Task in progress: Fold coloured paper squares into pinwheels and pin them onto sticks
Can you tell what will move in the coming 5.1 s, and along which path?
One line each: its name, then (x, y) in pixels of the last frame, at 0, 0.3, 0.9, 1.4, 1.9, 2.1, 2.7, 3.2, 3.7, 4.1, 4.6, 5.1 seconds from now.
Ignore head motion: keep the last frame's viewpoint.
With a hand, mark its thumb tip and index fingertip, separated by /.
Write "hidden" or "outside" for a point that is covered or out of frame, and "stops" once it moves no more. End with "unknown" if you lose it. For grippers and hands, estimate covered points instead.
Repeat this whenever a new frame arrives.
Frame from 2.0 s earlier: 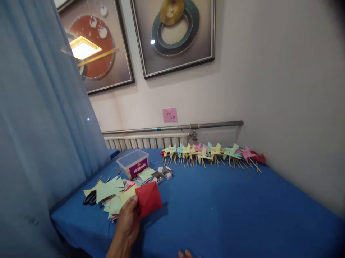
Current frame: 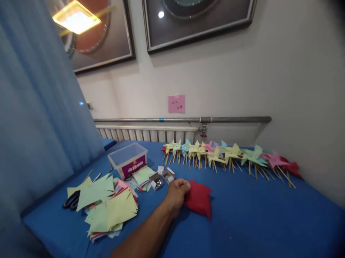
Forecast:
red paper pinwheel square: (198, 198) (199, 199) (202, 187) (201, 198) (202, 194) (201, 197) (201, 201) (203, 202) (203, 200) (201, 200) (189, 190) (193, 195)
left hand: (194, 185)/(189, 189) (191, 184)/(188, 188) (201, 195)/(202, 201) (188, 181)/(185, 184) (194, 184)/(188, 188) (193, 186)/(190, 184) (188, 190)/(196, 193) (190, 192)/(200, 198) (192, 192)/(197, 191) (197, 194)/(193, 198) (187, 182)/(179, 186) (193, 187)/(185, 191)

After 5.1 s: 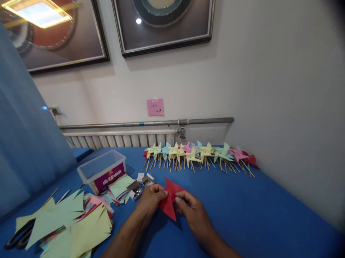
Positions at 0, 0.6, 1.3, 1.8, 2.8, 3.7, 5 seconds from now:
red paper pinwheel square: (171, 198) (176, 201) (175, 201) (177, 198) (176, 202) (177, 203) (165, 194)
left hand: (170, 190)/(164, 195) (175, 195)/(168, 199) (176, 193)/(169, 197) (179, 193)/(172, 197) (176, 197)/(171, 200) (179, 197)/(171, 200) (167, 188)/(160, 191)
right hand: (173, 195)/(171, 198) (175, 197)/(178, 180) (174, 197)/(182, 176) (175, 194)/(173, 191) unknown

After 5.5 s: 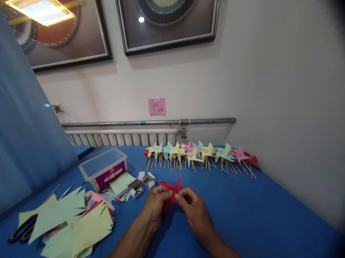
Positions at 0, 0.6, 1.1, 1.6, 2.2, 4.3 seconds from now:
red paper pinwheel square: (172, 193) (175, 197) (177, 196) (178, 195) (177, 197) (181, 194)
left hand: (175, 192)/(171, 194) (177, 196)/(173, 196) (170, 191)/(168, 194) (139, 187)/(139, 191) unknown
right hand: (176, 193)/(178, 200) (174, 196)/(174, 193) (176, 195)/(176, 193) (177, 192)/(179, 192) (175, 195)/(178, 194) (177, 192)/(177, 190)

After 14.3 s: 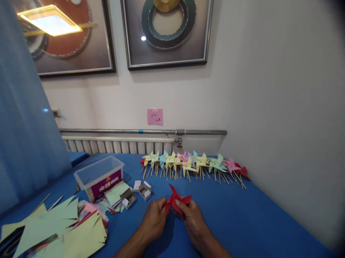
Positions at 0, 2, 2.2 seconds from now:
left hand: (173, 202)/(166, 213) (164, 208)/(167, 212) (164, 210)/(166, 214)

